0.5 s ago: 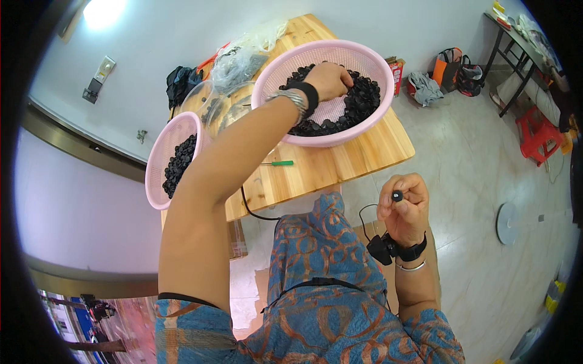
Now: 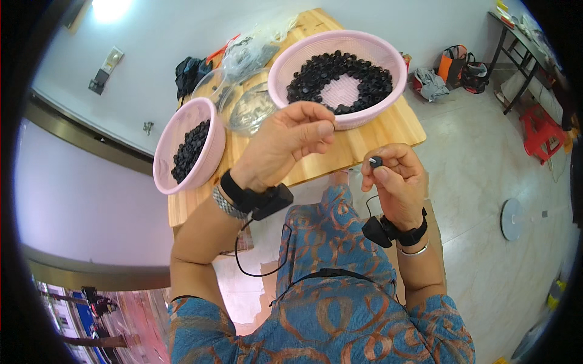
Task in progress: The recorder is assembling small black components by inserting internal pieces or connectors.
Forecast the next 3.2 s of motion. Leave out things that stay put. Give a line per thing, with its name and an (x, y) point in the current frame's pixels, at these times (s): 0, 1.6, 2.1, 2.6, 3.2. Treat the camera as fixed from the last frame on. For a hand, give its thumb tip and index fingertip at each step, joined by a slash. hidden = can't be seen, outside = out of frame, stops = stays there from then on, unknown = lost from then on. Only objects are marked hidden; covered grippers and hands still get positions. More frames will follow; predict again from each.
small black insert with metal pin: (375, 161) (305, 190) stops
round black plastic cap: (333, 125) (291, 186) (291, 186) (293, 187) (295, 188)
left hand: (325, 129)/(331, 116) (282, 195)/(288, 177) (281, 193)/(289, 178) (283, 193)/(290, 179) (286, 195)/(291, 180)
right hand: (379, 170)/(380, 153) (308, 198)/(309, 184) (302, 197)/(306, 186) stops

